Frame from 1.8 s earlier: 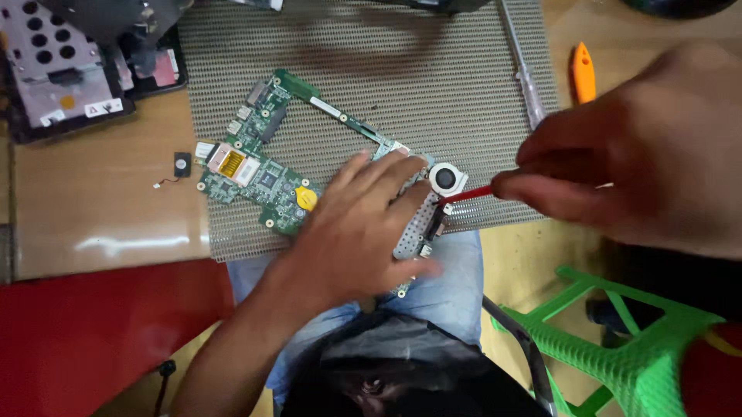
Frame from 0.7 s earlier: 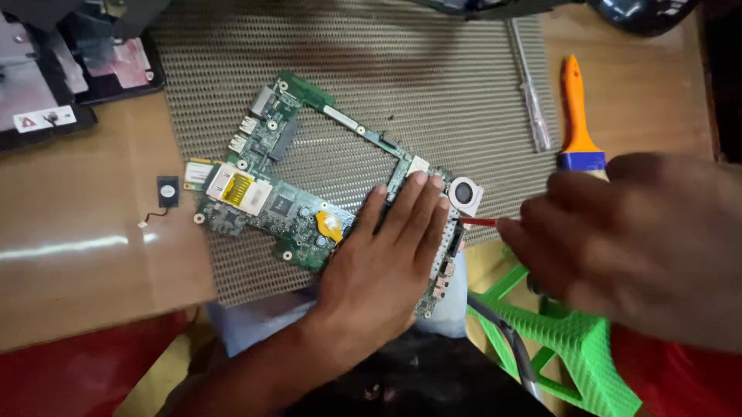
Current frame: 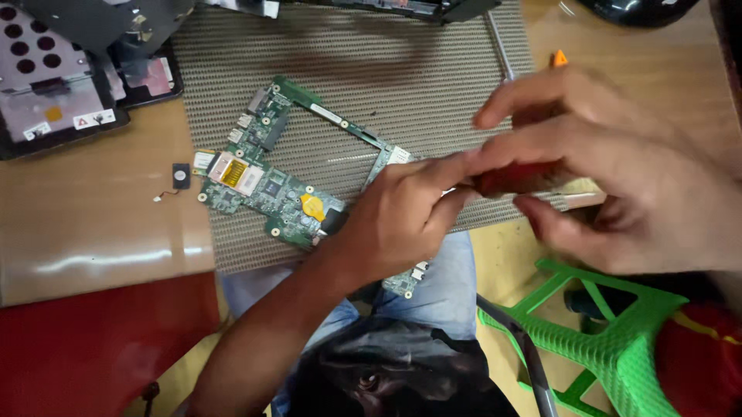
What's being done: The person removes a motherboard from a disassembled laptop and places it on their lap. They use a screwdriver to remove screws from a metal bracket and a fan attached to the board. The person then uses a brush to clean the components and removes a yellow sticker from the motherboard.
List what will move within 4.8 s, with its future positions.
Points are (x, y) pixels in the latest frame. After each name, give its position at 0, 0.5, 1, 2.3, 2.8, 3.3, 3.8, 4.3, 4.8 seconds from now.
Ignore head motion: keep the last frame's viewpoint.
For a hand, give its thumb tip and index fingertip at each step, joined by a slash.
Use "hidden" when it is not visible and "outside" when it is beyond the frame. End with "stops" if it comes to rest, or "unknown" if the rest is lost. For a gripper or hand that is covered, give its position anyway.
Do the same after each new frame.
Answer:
red screwdriver with worn brown grip: (504, 181) (530, 165) (563, 177) (531, 154) (515, 144) (559, 136) (601, 116) (487, 118) (475, 116)
left hand: (471, 203)/(490, 168) (495, 203)/(488, 185) (495, 207)/(471, 194) (502, 208)/(479, 189) (440, 193)/(447, 184) (442, 207)/(439, 187) (366, 120)/(385, 117) (368, 119)/(382, 93) (441, 234)/(406, 218)
right hand: (514, 207)/(483, 151) (539, 193)/(581, 133) (536, 212)/(597, 152) (488, 208)/(539, 113) (475, 185)/(488, 171) (502, 165)/(522, 144) (554, 136)/(569, 119) (481, 149)/(493, 116) (473, 145)/(484, 119)

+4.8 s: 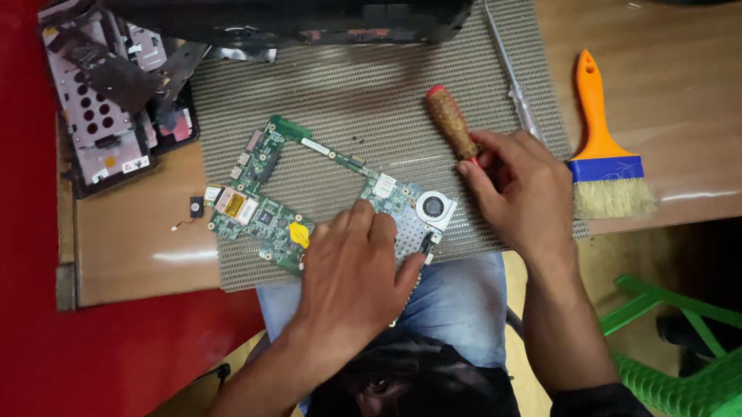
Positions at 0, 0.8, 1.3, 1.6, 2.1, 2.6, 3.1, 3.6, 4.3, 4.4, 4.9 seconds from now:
red screwdriver with worn brown grip: (461, 139) (460, 142) (445, 153) stops
small fan with perforated metal bracket: (416, 226) (416, 226) (417, 227) (415, 233) (419, 192) (395, 107) (389, 98) (377, 109) (370, 112) stops
green laptop motherboard: (319, 226) (323, 229) (319, 228) (320, 233) (314, 225) (322, 234) (322, 234) (322, 234) (296, 244) stops
left hand: (423, 263)/(386, 247) (415, 264)/(386, 253) (395, 263)/(383, 259) (353, 294)/(359, 276) (337, 285)/(340, 266) (269, 303)/(272, 294) (206, 313)/(202, 315) (243, 295)/(241, 286) (273, 275)/(259, 276) stops
right hand: (461, 170)/(472, 141) (465, 169)/(470, 147) (447, 240)/(421, 205) (442, 235)/(414, 205) (447, 220)/(437, 182) (405, 153)/(424, 132) (395, 146)/(419, 124) (384, 168)/(400, 139) (277, 277)/(278, 261) (275, 276)/(279, 262) (280, 271)/(295, 261)

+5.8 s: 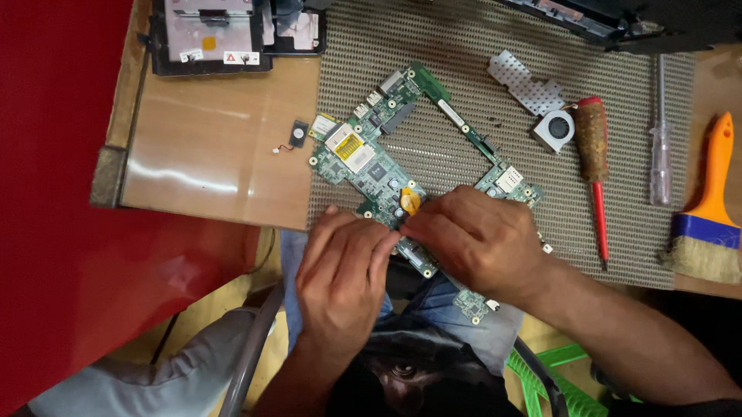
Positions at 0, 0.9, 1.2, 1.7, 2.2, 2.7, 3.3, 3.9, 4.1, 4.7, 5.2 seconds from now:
green laptop motherboard: (408, 213) (403, 210) (405, 211) (405, 211) (404, 212) (404, 212) (401, 209) (396, 204) (393, 203) stops
left hand: (394, 240)/(390, 242) (391, 241)/(394, 240) (393, 238)/(394, 241) (397, 239)/(395, 241) (398, 237)/(390, 247) (391, 236)/(388, 245) (388, 234)/(383, 242) (379, 236)/(380, 238) (378, 238)/(380, 239) (403, 254)/(393, 246) (403, 253)/(393, 245)
right hand: (411, 237)/(408, 227) (401, 234)/(415, 225) (404, 228)/(410, 223) (405, 232)/(413, 223) (403, 241)/(417, 226) (400, 241)/(415, 226) (397, 233)/(411, 226) (413, 229)/(400, 221) (404, 238)/(398, 229) (385, 234)/(402, 227) (389, 232)/(397, 226)

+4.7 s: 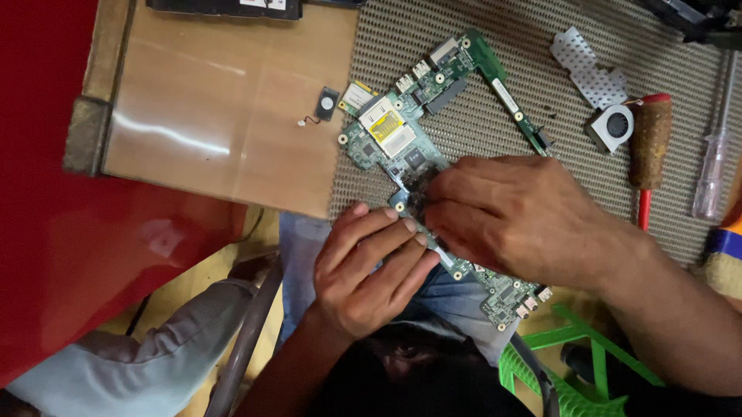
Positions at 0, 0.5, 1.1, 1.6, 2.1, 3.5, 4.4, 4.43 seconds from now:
green laptop motherboard: (422, 190) (422, 187) (416, 187) (414, 188) (414, 186) (405, 181) (414, 192) (413, 192)
right hand: (424, 236)/(442, 228) (429, 235)/(436, 226) (429, 234)/(449, 231) (429, 233)/(439, 228) (430, 238)/(436, 231) (422, 231)/(442, 231) (427, 234)/(427, 229) (429, 236)/(426, 229)

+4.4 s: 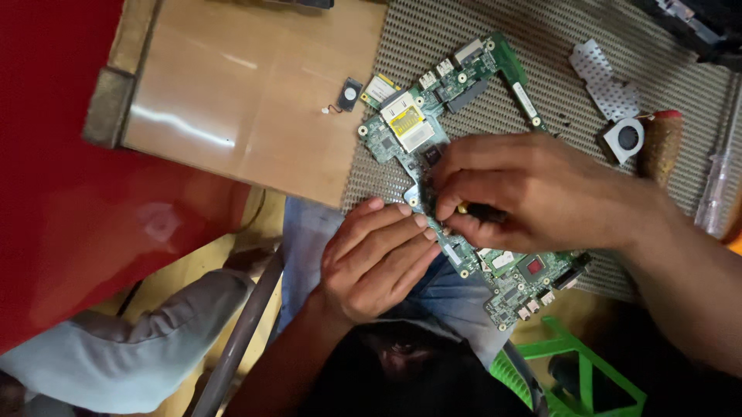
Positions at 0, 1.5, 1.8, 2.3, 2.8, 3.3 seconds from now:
yellow coin-cell battery: (463, 210) hidden hidden hidden hidden (458, 193)
right hand: (443, 229)/(440, 222) (451, 239)/(440, 224) (448, 238)/(444, 228) (454, 246)/(453, 237) (451, 236)/(449, 227) (453, 237)/(447, 231)

